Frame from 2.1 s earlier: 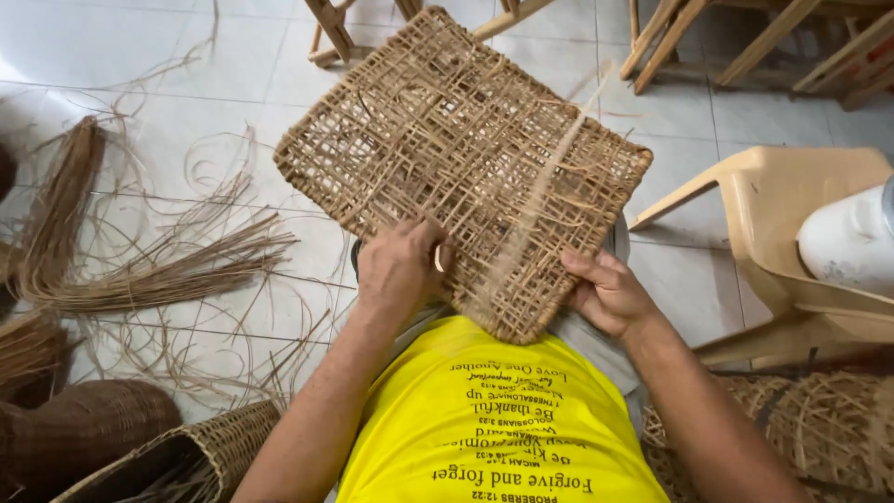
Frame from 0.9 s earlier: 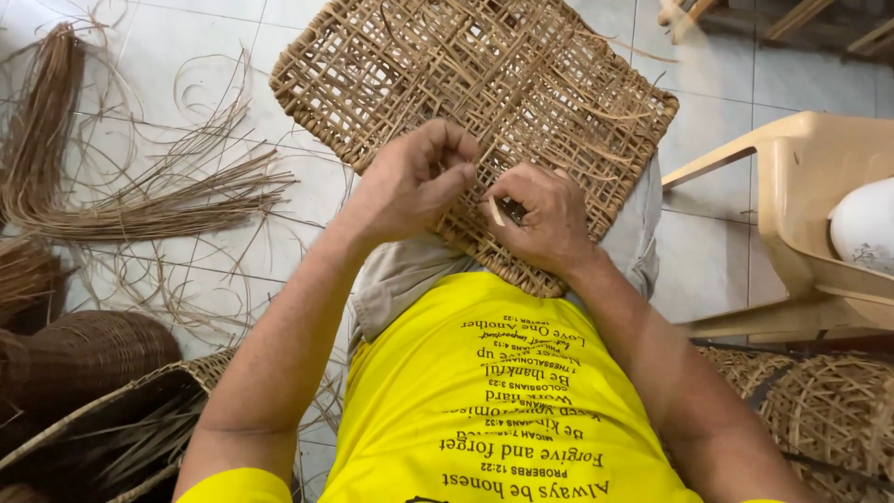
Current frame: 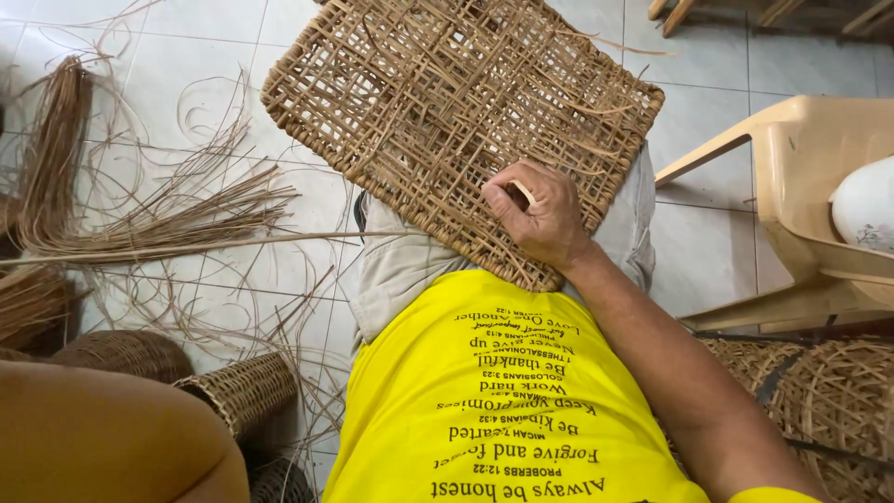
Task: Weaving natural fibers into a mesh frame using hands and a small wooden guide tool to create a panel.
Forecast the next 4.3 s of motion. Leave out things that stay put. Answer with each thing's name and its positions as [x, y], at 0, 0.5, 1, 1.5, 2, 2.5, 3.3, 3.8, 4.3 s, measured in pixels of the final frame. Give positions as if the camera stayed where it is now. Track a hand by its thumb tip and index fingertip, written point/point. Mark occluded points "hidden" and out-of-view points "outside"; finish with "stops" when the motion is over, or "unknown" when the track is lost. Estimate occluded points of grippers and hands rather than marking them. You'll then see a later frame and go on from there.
long natural fiber strand: [413, 203] [432, 231] [400, 217] [413, 245] [287, 291] [273, 283] [279, 283] [274, 260] [273, 256]
small wooden guide tool: [524, 193] [530, 185] [519, 223] [511, 228] [469, 247] [463, 246] [478, 225] stops
right hand: [489, 190]/[489, 192] [493, 186]/[484, 181] [479, 227]/[466, 224] [450, 225]/[436, 235] [461, 221]/[449, 224] [463, 225]/[448, 220] [468, 213]/[454, 215] stops

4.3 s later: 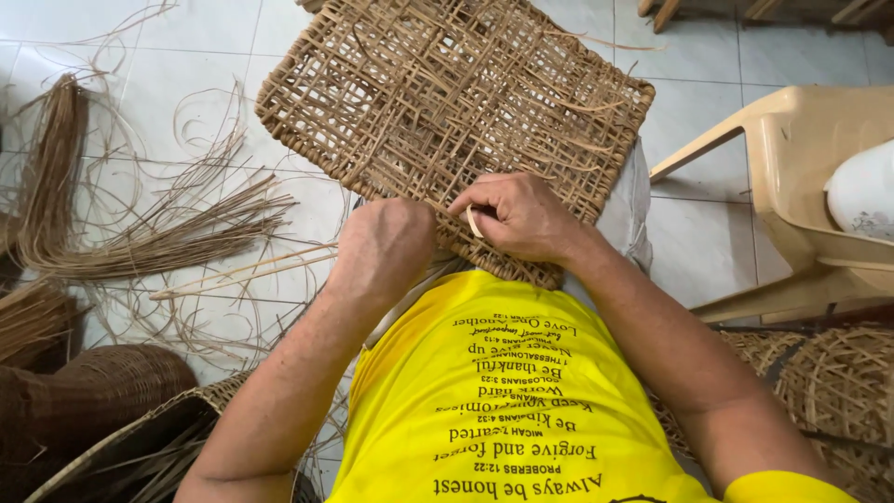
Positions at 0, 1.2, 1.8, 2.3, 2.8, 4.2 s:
long natural fiber strand: [272, 263] [302, 287] [424, 244] [427, 244] [429, 242] hidden
small wooden guide tool: [472, 222] [470, 223] [447, 250] [457, 243] [445, 252] [472, 225]
left hand: [404, 239]/[407, 246] [416, 236]/[413, 246] [422, 240]/[414, 241] [427, 247]/[419, 247] [430, 247]/[422, 246] [419, 270]/[416, 253]
right hand: [468, 212]/[452, 215] [473, 213]/[452, 215] [450, 223]/[447, 222] stops

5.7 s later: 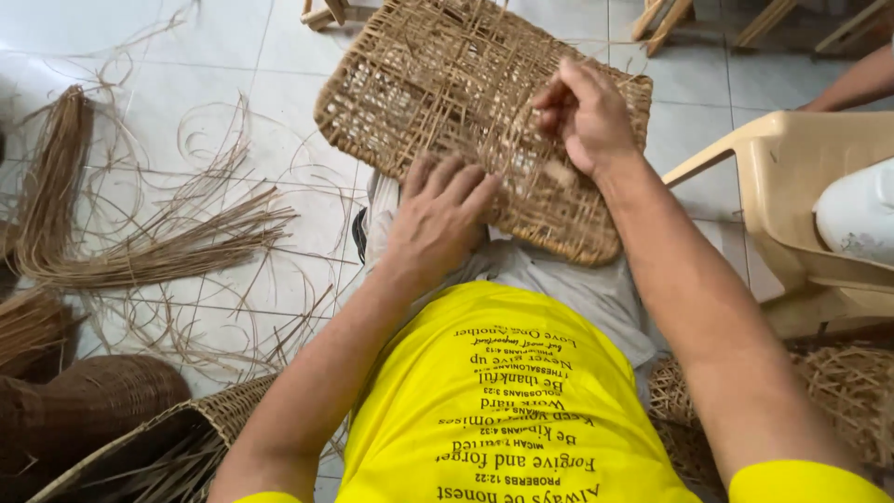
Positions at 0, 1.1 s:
woven rectangular mesh panel: [482, 123] [462, 130]
long natural fiber strand: [528, 126] [566, 102]
small wooden guide tool: [557, 173] [496, 222]
left hand: [475, 219]/[498, 169] [441, 263]/[430, 241]
right hand: [560, 60]/[556, 83] [464, 190]/[483, 209]

